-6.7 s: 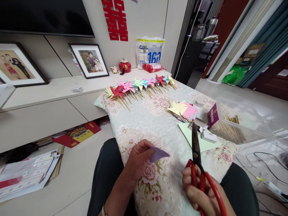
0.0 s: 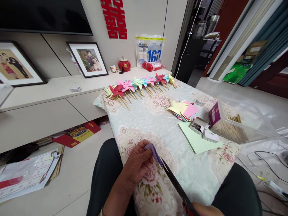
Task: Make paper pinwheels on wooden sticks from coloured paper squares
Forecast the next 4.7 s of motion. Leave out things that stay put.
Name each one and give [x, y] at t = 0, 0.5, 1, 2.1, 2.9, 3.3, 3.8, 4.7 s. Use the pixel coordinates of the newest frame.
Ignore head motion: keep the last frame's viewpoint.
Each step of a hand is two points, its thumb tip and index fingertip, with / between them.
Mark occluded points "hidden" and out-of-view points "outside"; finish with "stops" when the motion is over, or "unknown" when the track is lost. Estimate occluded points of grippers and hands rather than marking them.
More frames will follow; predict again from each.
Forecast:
purple paper square: [154, 153] [157, 156] [160, 162] [165, 133] [165, 120] [168, 118] [167, 118] [166, 120]
left hand: [154, 149]/[150, 147] [156, 153]/[153, 150] [158, 156]/[154, 153] [163, 130]/[158, 130] [166, 118]/[162, 117] [169, 120]/[165, 113] [168, 119]/[165, 113] [165, 119]/[161, 114]

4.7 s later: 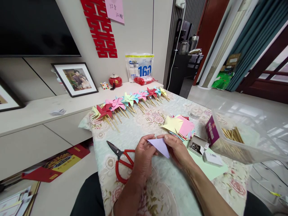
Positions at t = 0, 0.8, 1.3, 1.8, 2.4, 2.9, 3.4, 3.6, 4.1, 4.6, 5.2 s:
purple paper square: [160, 146] [162, 145] [156, 142] [156, 145] [160, 148] [158, 148] [158, 149] [158, 151] [160, 152] [159, 154] [158, 149]
left hand: [159, 145]/[154, 137] [158, 142]/[155, 143] [155, 143]/[152, 139] [156, 147]/[154, 137] [162, 147]/[162, 139] [159, 143]/[156, 140] [155, 144]/[150, 136] [150, 144]/[145, 134] [156, 149]/[153, 140] [153, 147]/[148, 138] [152, 149]/[153, 142]
right hand: [163, 136]/[157, 138] [166, 133]/[159, 136] [163, 139]/[162, 133] [161, 141]/[160, 137] [162, 138]/[160, 137] [166, 135]/[161, 137] [160, 144]/[160, 135] [160, 146]/[161, 135] [164, 141]/[161, 136] [163, 144]/[159, 140] [157, 149]/[159, 153]

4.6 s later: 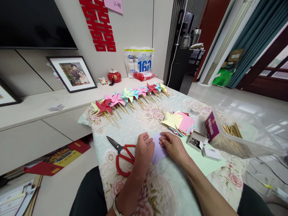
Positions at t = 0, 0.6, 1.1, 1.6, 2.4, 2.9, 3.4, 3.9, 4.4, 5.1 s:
purple paper square: [158, 149] [158, 144] [157, 148] [159, 147] [157, 140] [158, 127] [149, 133] [152, 135] [151, 136] [154, 136]
left hand: [153, 142]/[148, 134] [152, 144]/[153, 138] [143, 140]/[142, 131] [151, 145]/[150, 134] [151, 140]/[147, 129] [158, 136]/[159, 132] [153, 135]/[151, 132] [155, 138]/[153, 136] [154, 138]/[152, 138] [158, 141]/[157, 142]
right hand: [163, 140]/[159, 135] [157, 144]/[159, 147] [163, 141]/[165, 145] [166, 139]/[164, 137] [163, 139]/[167, 141] [161, 135]/[165, 136] [160, 135]/[161, 135] [167, 135]/[163, 135] [163, 142]/[157, 142] [161, 143]/[163, 146]

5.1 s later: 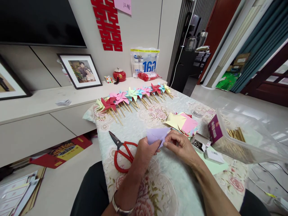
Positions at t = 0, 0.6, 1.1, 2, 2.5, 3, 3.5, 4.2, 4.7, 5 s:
purple paper square: [158, 136] [159, 138] [160, 138] [165, 146] [167, 149] [163, 136] [160, 138] [157, 137] [154, 136] [154, 137]
left hand: [161, 140]/[160, 142] [160, 141]/[161, 146] [161, 143]/[160, 147] [163, 150]/[165, 149] [167, 151]/[166, 151] [167, 141]/[164, 133] [163, 139]/[162, 136] [158, 137]/[157, 134] [156, 137]/[156, 133] [158, 138]/[158, 136]
right hand: [164, 143]/[165, 146] [165, 144]/[168, 148] [165, 144]/[169, 148] [167, 142]/[165, 130] [170, 152]/[161, 137] [165, 138]/[165, 129] [163, 137]/[163, 131] [167, 136]/[165, 134] [164, 144]/[160, 144] [162, 145]/[161, 146]

